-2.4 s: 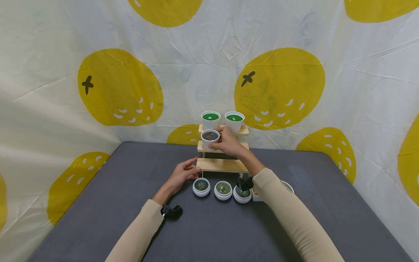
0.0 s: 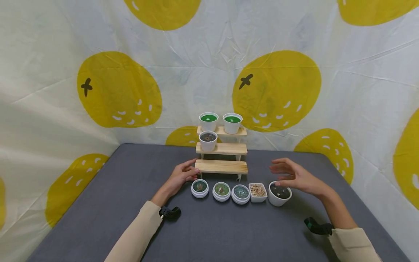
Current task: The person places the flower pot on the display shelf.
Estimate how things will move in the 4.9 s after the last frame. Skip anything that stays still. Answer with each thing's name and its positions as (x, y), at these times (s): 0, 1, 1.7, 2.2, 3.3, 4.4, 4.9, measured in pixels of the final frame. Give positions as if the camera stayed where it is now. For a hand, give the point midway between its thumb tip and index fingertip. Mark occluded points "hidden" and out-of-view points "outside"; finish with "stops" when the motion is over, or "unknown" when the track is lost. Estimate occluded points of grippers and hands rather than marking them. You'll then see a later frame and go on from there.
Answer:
white round pot with dark soil: (280, 194) (280, 194) (279, 193) (279, 194) (281, 188) (273, 178) (264, 165)
right hand: (279, 173) (282, 186) (283, 193) (283, 194) (284, 188) (277, 180) (268, 167)

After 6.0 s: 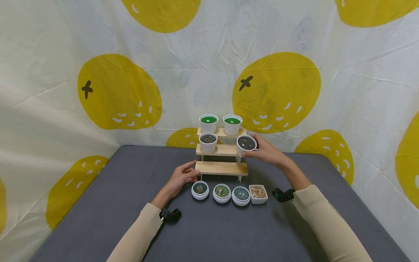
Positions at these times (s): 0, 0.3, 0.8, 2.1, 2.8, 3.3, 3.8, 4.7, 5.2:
white round pot with dark soil: (246, 146) (242, 143) (235, 142) (232, 142) stops
right hand: (248, 146) (245, 143) (238, 143) (236, 141) (236, 142) (239, 143) (246, 144) (256, 165) (257, 174)

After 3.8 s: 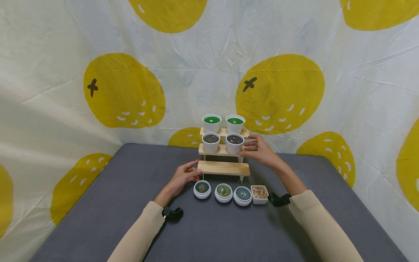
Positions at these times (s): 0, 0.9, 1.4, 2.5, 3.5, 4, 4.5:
right hand: (249, 144) (258, 165) (259, 174) (259, 184) (259, 191) (260, 195) (260, 195)

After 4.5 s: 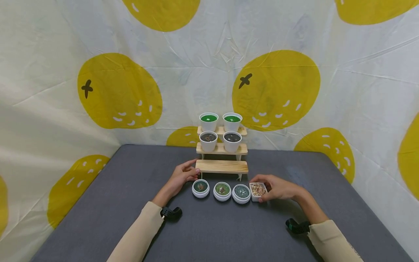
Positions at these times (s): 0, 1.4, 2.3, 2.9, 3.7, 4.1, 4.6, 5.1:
white square pot with pebbles: (258, 191) (258, 183) (251, 176) (240, 168) (225, 159) (220, 159) (216, 159) (213, 160)
right hand: (259, 193) (258, 184) (250, 176) (239, 168) (225, 159) (220, 159) (215, 159) (212, 160)

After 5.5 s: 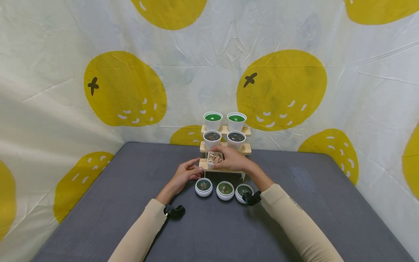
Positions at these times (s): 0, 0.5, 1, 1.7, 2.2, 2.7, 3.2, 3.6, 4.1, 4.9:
right hand: (214, 160) (214, 162) (214, 161) (216, 161) (217, 161) (218, 161) (218, 161) (224, 163) (236, 169) (245, 183)

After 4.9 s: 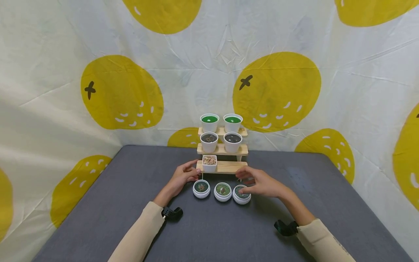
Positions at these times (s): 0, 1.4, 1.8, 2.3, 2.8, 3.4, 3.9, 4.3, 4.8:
small round white pot with blue-green filling: (242, 194) (242, 194) (242, 193) (245, 187) (249, 171) (252, 151) (248, 146) (246, 145) (244, 145)
right hand: (241, 183) (244, 196) (244, 195) (247, 189) (250, 172) (253, 151) (250, 146) (248, 146) (246, 145)

